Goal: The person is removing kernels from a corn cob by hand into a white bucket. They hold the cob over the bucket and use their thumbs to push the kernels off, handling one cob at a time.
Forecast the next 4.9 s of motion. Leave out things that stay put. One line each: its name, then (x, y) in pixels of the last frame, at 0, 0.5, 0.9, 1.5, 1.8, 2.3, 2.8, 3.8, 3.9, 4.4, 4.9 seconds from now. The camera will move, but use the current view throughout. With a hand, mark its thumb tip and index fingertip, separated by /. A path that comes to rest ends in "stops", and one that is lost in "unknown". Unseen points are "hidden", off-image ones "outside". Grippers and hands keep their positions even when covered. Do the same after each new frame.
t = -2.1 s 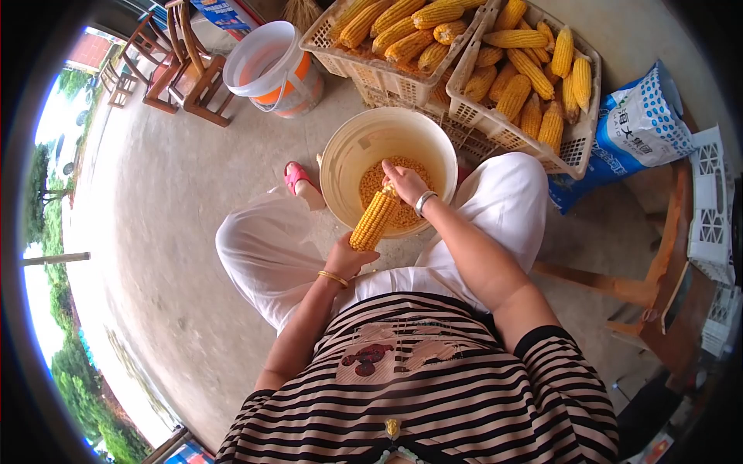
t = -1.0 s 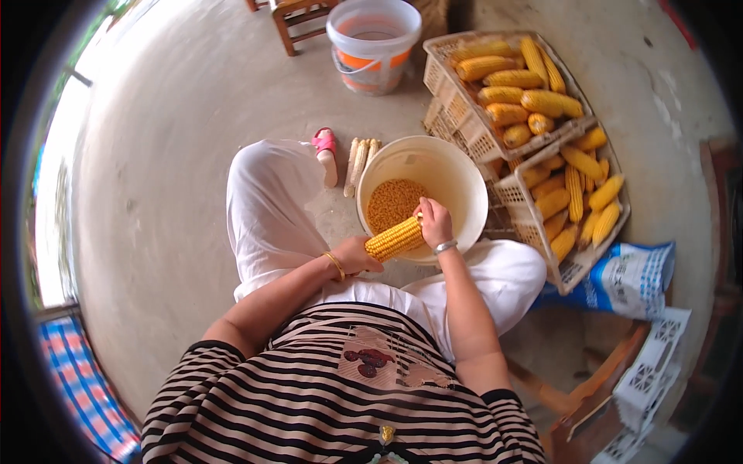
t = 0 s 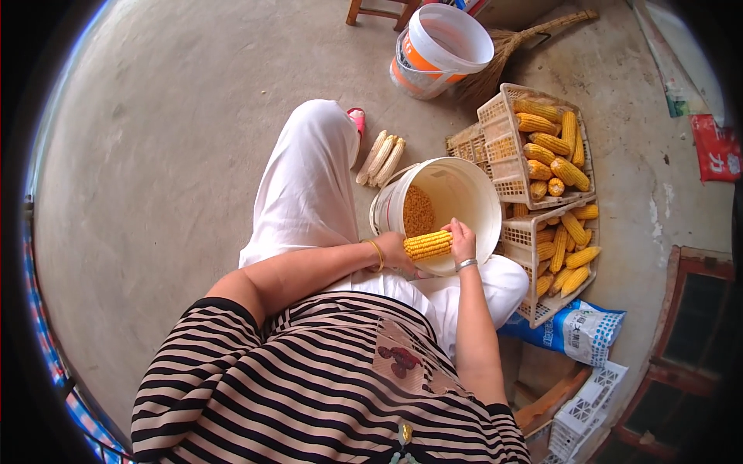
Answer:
yellow corn cob: (427, 245) (422, 237) (420, 238) (414, 236) (409, 237) (415, 238) (412, 235) (412, 238) (418, 238) (424, 247) (417, 243)
left hand: (410, 273)/(404, 258) (401, 258)/(395, 238) (399, 259)/(393, 238) (392, 255)/(390, 233) (388, 252)/(388, 231) (393, 259)/(395, 230) (392, 257)/(397, 226) (390, 256)/(401, 231) (389, 257)/(399, 237) (395, 258)/(412, 234) (388, 256)/(407, 231)
right hand: (455, 219)/(443, 231) (450, 218)/(446, 221) (445, 216)/(456, 213) (450, 212)/(440, 218) (438, 215)/(433, 225) (456, 216)/(437, 224) (444, 214)/(434, 220) (436, 218)/(430, 226) (438, 219)/(433, 229) (439, 226)/(437, 239) (439, 224)/(431, 231)

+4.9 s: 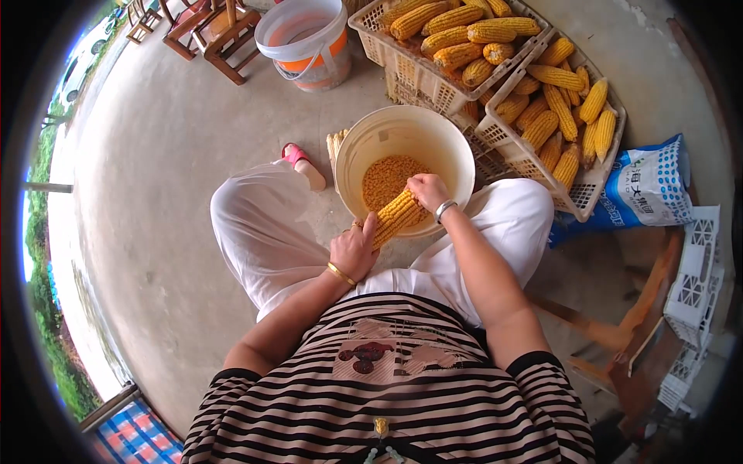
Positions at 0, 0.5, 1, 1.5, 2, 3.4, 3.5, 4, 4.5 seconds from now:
yellow corn cob: (396, 215) (395, 216) (375, 200) (385, 215) stops
left hand: (373, 246)/(371, 215) (388, 252)/(371, 217) (368, 237)/(353, 209) (368, 244)/(364, 213) (370, 245)/(364, 214) (374, 246)/(363, 214) (374, 244)/(363, 213) (379, 242)/(363, 210) (387, 244)/(374, 212)
right hand: (406, 181)/(407, 192) (402, 178)/(411, 188) (423, 158)/(416, 169) (389, 178)/(403, 185) (399, 170)/(407, 186) (393, 180)/(404, 171) (391, 180)/(404, 174) (394, 170)/(404, 165) (400, 168)/(407, 175)

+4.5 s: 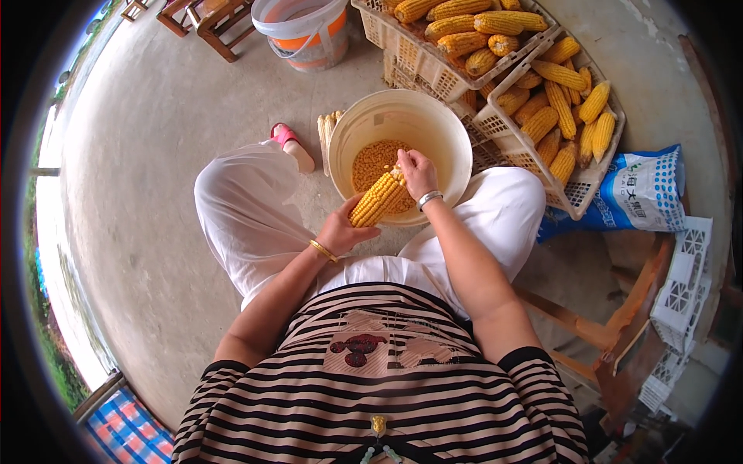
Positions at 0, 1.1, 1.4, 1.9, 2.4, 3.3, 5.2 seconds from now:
left hand: (379, 231)/(367, 197) (374, 230)/(374, 215) (377, 229)/(376, 213) (368, 224)/(371, 223) (374, 229)/(374, 224) (377, 239)/(371, 224) (360, 228)/(348, 200)
right hand: (396, 153)/(403, 161) (384, 168)/(394, 158) (394, 156)/(396, 171) (389, 165)/(395, 152) (395, 150)/(395, 168) (378, 173)/(390, 179) (410, 157)/(415, 159)

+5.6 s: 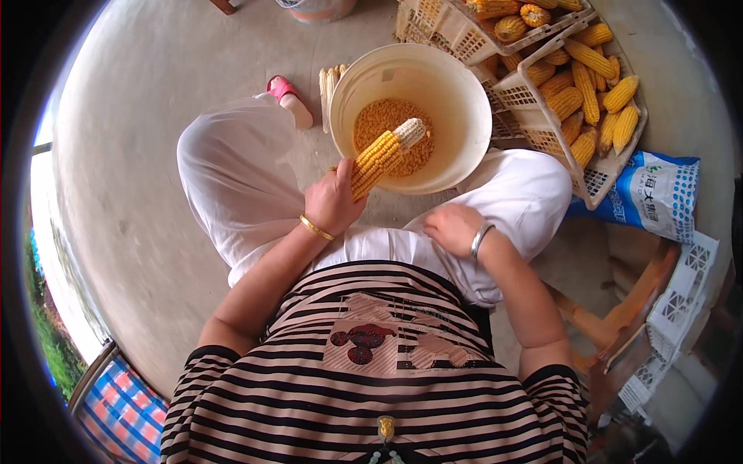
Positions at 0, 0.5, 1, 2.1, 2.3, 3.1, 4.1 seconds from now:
right hand: (430, 232)/(434, 234) (430, 223)/(428, 226) (428, 226)/(423, 226) (395, 122)/(396, 127) (397, 120)/(397, 120) (385, 128)/(402, 112) (406, 113)/(390, 128)

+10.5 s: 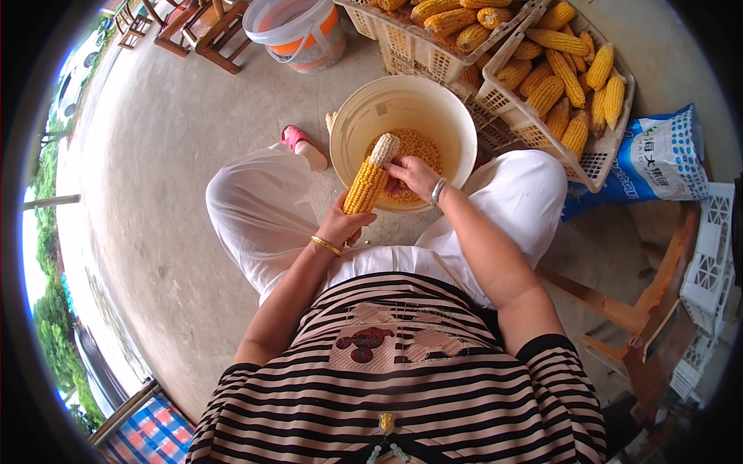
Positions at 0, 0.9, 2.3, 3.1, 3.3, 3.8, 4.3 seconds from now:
left hand: (372, 217)/(366, 196) (365, 217)/(359, 182) (379, 222)/(361, 195) (365, 216)/(354, 201) (363, 217)/(352, 200) (366, 216)/(354, 192) (366, 217)/(352, 184)
right hand: (384, 164)/(380, 174) (383, 159)/(398, 148) (384, 159)/(399, 145) (372, 163)/(388, 148) (373, 163)/(386, 147) (371, 165)/(386, 143) (372, 158)/(391, 149)

